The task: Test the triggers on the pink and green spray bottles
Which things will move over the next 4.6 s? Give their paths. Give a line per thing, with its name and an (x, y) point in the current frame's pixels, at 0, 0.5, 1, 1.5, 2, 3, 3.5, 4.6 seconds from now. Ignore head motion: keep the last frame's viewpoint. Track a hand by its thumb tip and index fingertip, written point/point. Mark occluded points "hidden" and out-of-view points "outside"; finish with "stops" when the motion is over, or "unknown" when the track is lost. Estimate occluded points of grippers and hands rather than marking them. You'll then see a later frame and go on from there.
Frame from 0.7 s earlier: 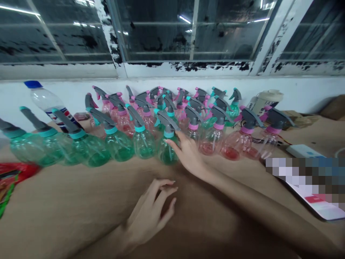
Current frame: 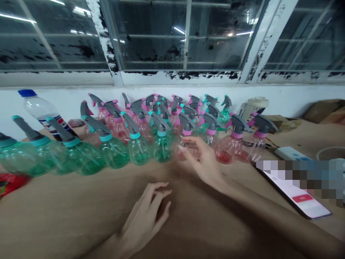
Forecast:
pink spray bottle: (187, 140) (186, 140) (207, 172) (221, 194) (220, 193) (225, 183) hidden (225, 188)
left hand: (165, 203)/(171, 194) (167, 195)/(171, 189) (189, 197)/(181, 169) (219, 219)/(207, 180) (222, 222)/(211, 179) (188, 199)/(186, 176) stops
right hand: (184, 148)/(183, 139) (180, 144)/(189, 133) (202, 183)/(206, 159) (228, 204)/(227, 151) (209, 183)/(210, 161) (215, 169)/(216, 163) unknown

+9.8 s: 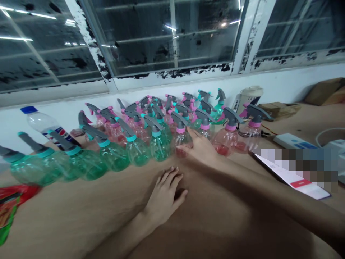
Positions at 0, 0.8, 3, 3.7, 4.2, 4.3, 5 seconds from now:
pink spray bottle: (204, 133) (203, 135) (252, 186) (237, 181) (233, 177) (232, 178) (235, 179)
right hand: (180, 146)/(185, 126) (200, 135)/(207, 126) (236, 160)/(228, 162) (218, 162)/(221, 167) (214, 163)/(209, 162) (214, 162)/(214, 165) (219, 161)/(230, 169)

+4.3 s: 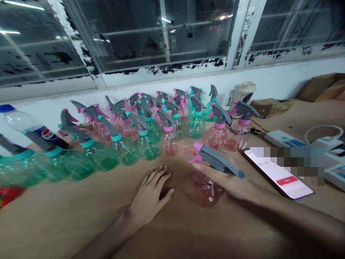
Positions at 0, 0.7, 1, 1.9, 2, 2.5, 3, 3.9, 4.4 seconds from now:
pink spray bottle: (209, 182) (210, 184) (209, 184) (209, 184) (211, 184) (211, 187) (211, 188) (208, 187) (211, 189)
right hand: (195, 164)/(196, 167) (198, 163)/(210, 171) (196, 166)/(195, 162) (196, 169)/(206, 172) (197, 165)/(209, 174) (197, 172)/(196, 144) (196, 168)/(202, 173) (195, 170)/(191, 165) (198, 168)/(198, 170)

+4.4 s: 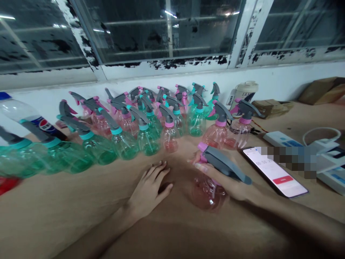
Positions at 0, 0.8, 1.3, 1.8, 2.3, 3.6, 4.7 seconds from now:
pink spray bottle: (210, 184) (214, 178) (215, 180) (217, 181) (202, 148) (192, 130) (192, 130)
pink spray bottle: (218, 132) (218, 132) (218, 132) (218, 132) (218, 132) (216, 133) (234, 172)
right hand: (198, 164)/(198, 166) (201, 156)/(204, 161) unknown

